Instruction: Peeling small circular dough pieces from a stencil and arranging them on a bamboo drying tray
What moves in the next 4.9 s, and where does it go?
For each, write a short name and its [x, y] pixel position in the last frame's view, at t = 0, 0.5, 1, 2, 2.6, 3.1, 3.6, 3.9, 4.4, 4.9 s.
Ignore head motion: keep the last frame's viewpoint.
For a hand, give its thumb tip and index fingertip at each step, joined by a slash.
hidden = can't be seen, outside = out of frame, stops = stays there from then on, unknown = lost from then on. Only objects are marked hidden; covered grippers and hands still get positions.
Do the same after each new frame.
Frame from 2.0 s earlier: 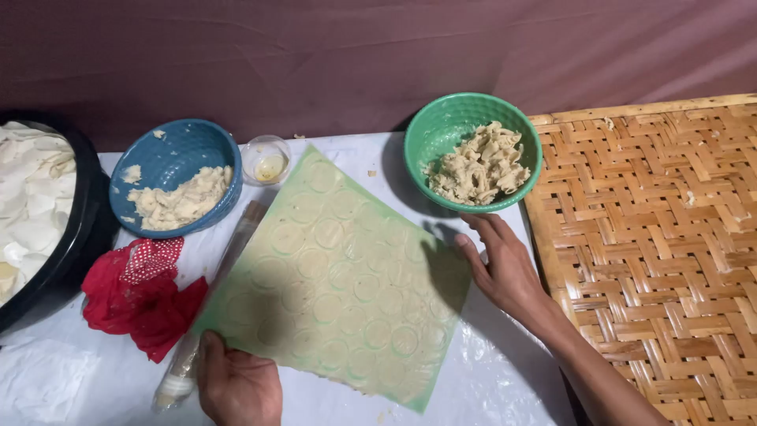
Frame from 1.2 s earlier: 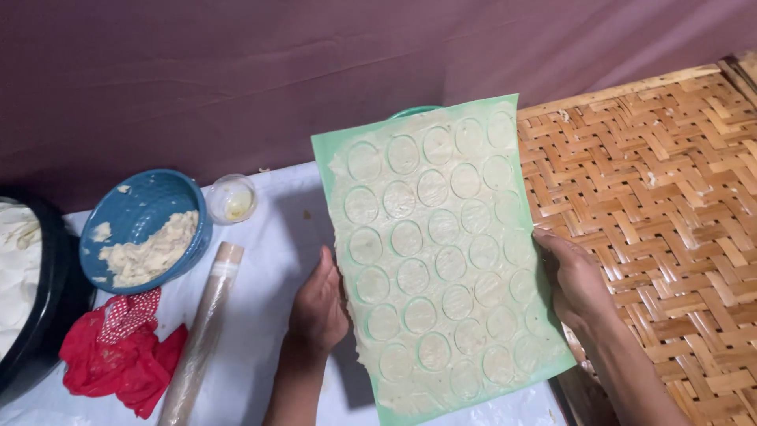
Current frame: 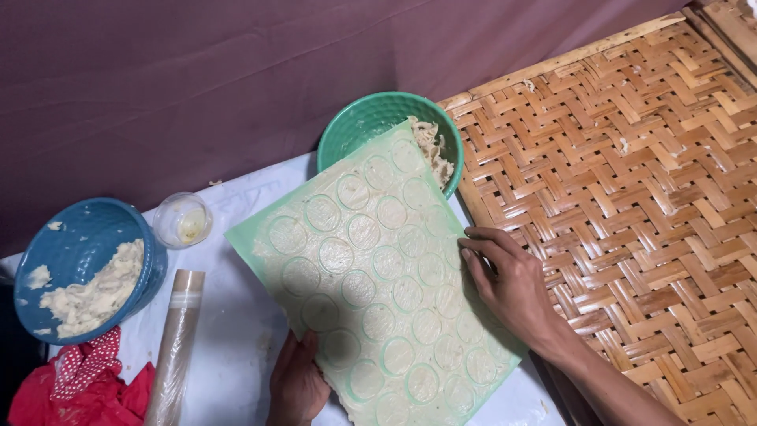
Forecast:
green stencil sheet with dough: [378, 284] [379, 289] [381, 291] [394, 304] [402, 310] [409, 314] [418, 316] [436, 318] stops
round dough piece 1: [454, 252] [455, 256] [459, 257] [514, 278] [511, 307] [611, 357] [643, 372] [633, 354] [615, 347] [629, 341]
round dough piece 2: [432, 269] [432, 272] [433, 275] [450, 291] [466, 311] [469, 318] [480, 324] [499, 329] stops
round dough piece 3: [439, 221] [439, 225] [439, 228] [455, 241] [476, 260] [483, 269] [499, 277] [517, 280] stops
round dough piece 4: [407, 293] [407, 297] [408, 300] [420, 313] [433, 330] [435, 333] [444, 338] [461, 342] stops
round dough piece 5: [413, 241] [412, 245] [413, 248] [427, 260] [446, 277] [452, 283] [465, 288] [481, 291] stops
round dough piece 6: [392, 212] [389, 217] [391, 220] [407, 231] [427, 246] [436, 250] [451, 253] [467, 256] stops
round dough piece 7: [363, 232] [361, 236] [363, 238] [378, 248] [396, 260] [404, 262] [418, 262] [432, 265] stops
round dough piece 8: [416, 193] [415, 198] [416, 201] [436, 213] [458, 230] [468, 238] [484, 244] [501, 245] stops
left hand: [311, 343]/[317, 308] [313, 346]/[317, 311] [314, 347]/[319, 310] [323, 352]/[331, 318] [334, 360]/[341, 326] [337, 354]/[352, 321] [344, 353]/[352, 320] [362, 356]/[372, 322] stops
right hand: [469, 256]/[465, 246] [463, 255]/[469, 255] [460, 264]/[462, 242] [523, 290]/[514, 276] [509, 314]/[513, 301] [625, 367]/[623, 353] [658, 380]/[653, 367] [643, 358]/[640, 347] [625, 351]/[623, 340] [636, 347]/[653, 329]

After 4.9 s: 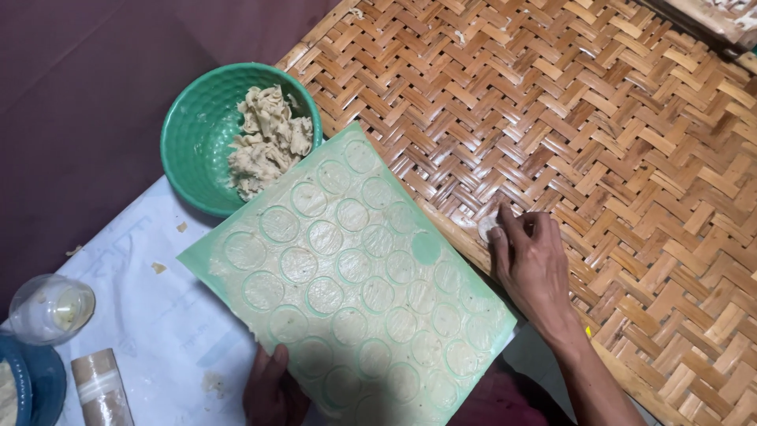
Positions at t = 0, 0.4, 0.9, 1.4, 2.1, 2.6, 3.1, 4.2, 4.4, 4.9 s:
green stencil sheet with dough: [349, 284] [358, 287] [361, 291] [362, 283] [369, 279] [367, 279] [367, 278] [367, 286] [369, 285] [374, 281]
round dough piece 1: [488, 227] [499, 239] stops
round dough piece 2: [400, 266] [409, 265] [410, 269] [413, 269] [507, 218] [506, 214] [515, 219] stops
round dough piece 3: [402, 218] [411, 217] [413, 223] [418, 218] [430, 219] [425, 217] [424, 215] [422, 228] [424, 228] [486, 222]
round dough piece 4: [377, 293] [388, 290] [389, 296] [392, 293] [398, 294] [396, 290] [396, 287] [394, 298] stops
round dough piece 5: [377, 240] [389, 238] [391, 244] [394, 240] [402, 240] [400, 238] [400, 236] [399, 245] [402, 247] [406, 244]
round dough piece 6: [351, 214] [364, 211] [366, 219] [369, 213] [380, 212] [376, 210] [377, 208] [379, 218] [381, 219] [386, 216]
round dough piece 7: [325, 237] [338, 233] [340, 240] [342, 234] [351, 232] [349, 230] [350, 229] [351, 238] [353, 238] [356, 235]
round dough piece 8: [377, 192] [388, 191] [390, 197] [394, 192] [407, 192] [402, 190] [403, 186] [404, 199] [407, 199] [414, 198]
left hand: [281, 353]/[289, 319] [294, 348]/[307, 315] [298, 353]/[309, 317] [297, 348]/[305, 316] [300, 342]/[305, 308] [298, 340]/[307, 310] [303, 337]/[317, 304] [301, 342]/[318, 308] [301, 341]/[315, 310] [300, 335]/[308, 303]
right hand: [494, 230]/[502, 209] [420, 273]/[411, 256] [417, 273]/[418, 265] [420, 274]/[415, 263] [515, 219]/[514, 212] [512, 217]/[515, 205] [443, 227]/[436, 204] [428, 233]/[434, 207] [425, 233]/[426, 226] [494, 223]/[490, 210]

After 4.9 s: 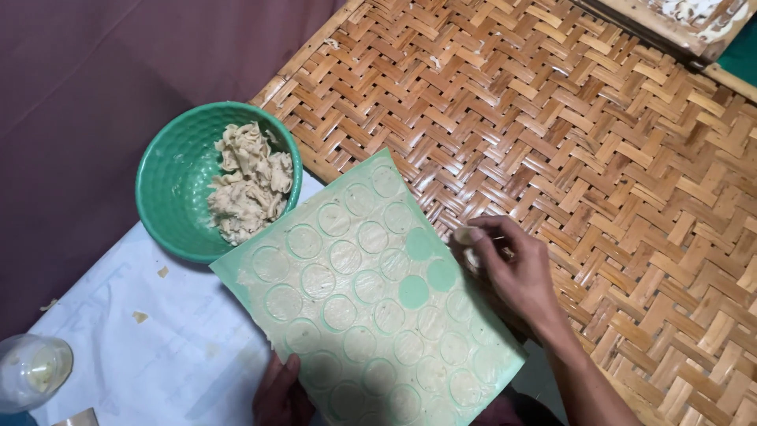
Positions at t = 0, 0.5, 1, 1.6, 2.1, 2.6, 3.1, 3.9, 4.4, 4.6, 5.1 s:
green stencil sheet with dough: [364, 302] [373, 299] [376, 300] [378, 301] [380, 302] [378, 304] [379, 301] [376, 307] [376, 303] [378, 308] [378, 301]
round dough piece 3: [466, 235] [505, 214] [508, 210] [505, 211] [514, 210] [506, 213] stops
left hand: [292, 363]/[299, 330] [298, 359]/[312, 326] [302, 359]/[315, 326] [304, 360]/[316, 327] [306, 360]/[318, 325] [306, 361]/[321, 327] [307, 360]/[321, 326] [303, 356]/[314, 319] [302, 356]/[317, 321] [306, 355]/[320, 324] [307, 352]/[317, 318]
right hand: [474, 236]/[470, 224] [511, 212]/[510, 207] [513, 211]/[513, 205] [512, 215]/[510, 203] [520, 215]/[516, 204] [512, 212]/[513, 204] [513, 214]/[511, 204] [414, 300]/[402, 283] [394, 316]/[381, 297] [387, 309]/[392, 298] [388, 316]/[388, 308]

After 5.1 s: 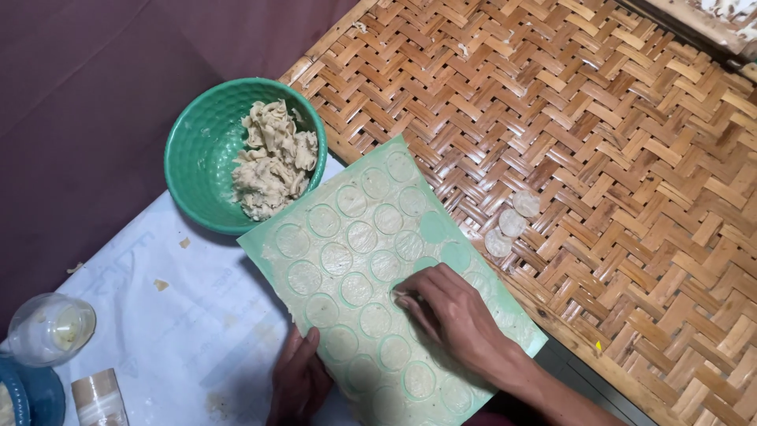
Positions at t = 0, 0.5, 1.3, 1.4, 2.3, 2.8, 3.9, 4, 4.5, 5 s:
round dough piece 4: [400, 293] [486, 218] [474, 230] stops
right hand: [400, 302]/[400, 295] [493, 226]/[491, 209] [489, 240]/[473, 219] [480, 236]/[470, 218] [485, 223]/[481, 216] [482, 229]/[478, 220] [482, 223]/[477, 214] [478, 226]/[474, 210] [419, 260]/[407, 241] [412, 258]/[411, 248]

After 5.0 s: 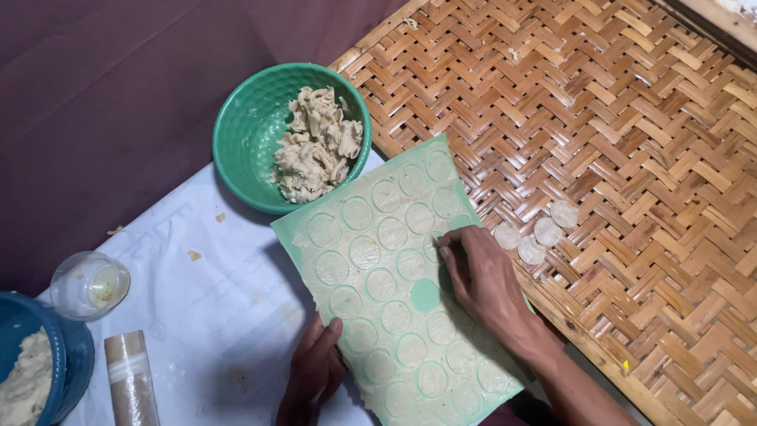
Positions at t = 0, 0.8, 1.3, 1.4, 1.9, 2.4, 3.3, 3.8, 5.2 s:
round dough piece 5: [435, 245] [530, 216] stops
round dough piece 6: [419, 218] [419, 214] [422, 214] [419, 214] [421, 214] [423, 218] [494, 212] [545, 200] [547, 194]
round dough piece 8: [446, 202] [445, 200] [449, 200] [447, 200] [446, 200] [449, 201] [454, 204] [461, 206] hidden
right hand: [445, 253]/[445, 243] [540, 217]/[541, 206] [537, 215]/[535, 206] [538, 215]/[536, 205] [457, 229]/[451, 207] [433, 219]/[436, 212] [502, 212]/[495, 202] [554, 200]/[550, 190] [410, 240]/[414, 229]

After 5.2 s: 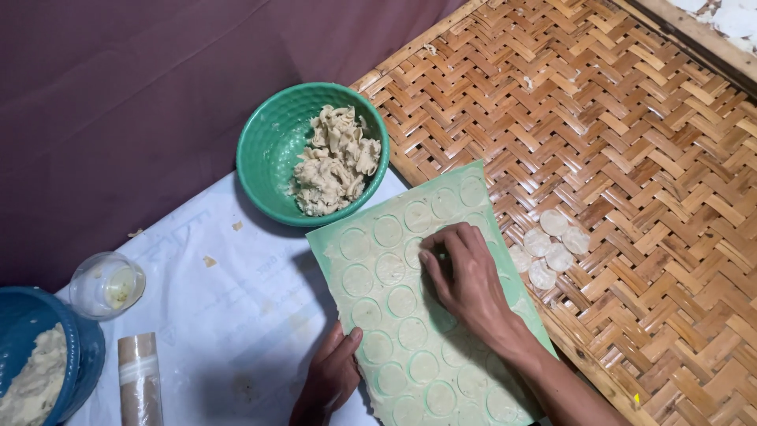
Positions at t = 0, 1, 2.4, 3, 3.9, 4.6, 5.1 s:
green stencil sheet with dough: [428, 308] [422, 291] [416, 299] [391, 296] [394, 289] stops
round dough piece 7: [418, 252] [518, 241] hidden [511, 233] stops
round dough piece 8: hidden [462, 217] [456, 223] [432, 220] [440, 215] [525, 218] [525, 216]
left hand: [359, 335]/[372, 303] [346, 322]/[359, 291] [339, 329]/[354, 300] [314, 328]/[324, 290] [318, 322]/[323, 286] [315, 324]/[320, 286] [293, 315]/[322, 291]
right hand: [423, 255]/[428, 244] [523, 243]/[521, 230] [475, 234]/[471, 215] [441, 220]/[447, 220] [444, 219]/[446, 215] [534, 216]/[535, 207] [534, 212]/[536, 206]

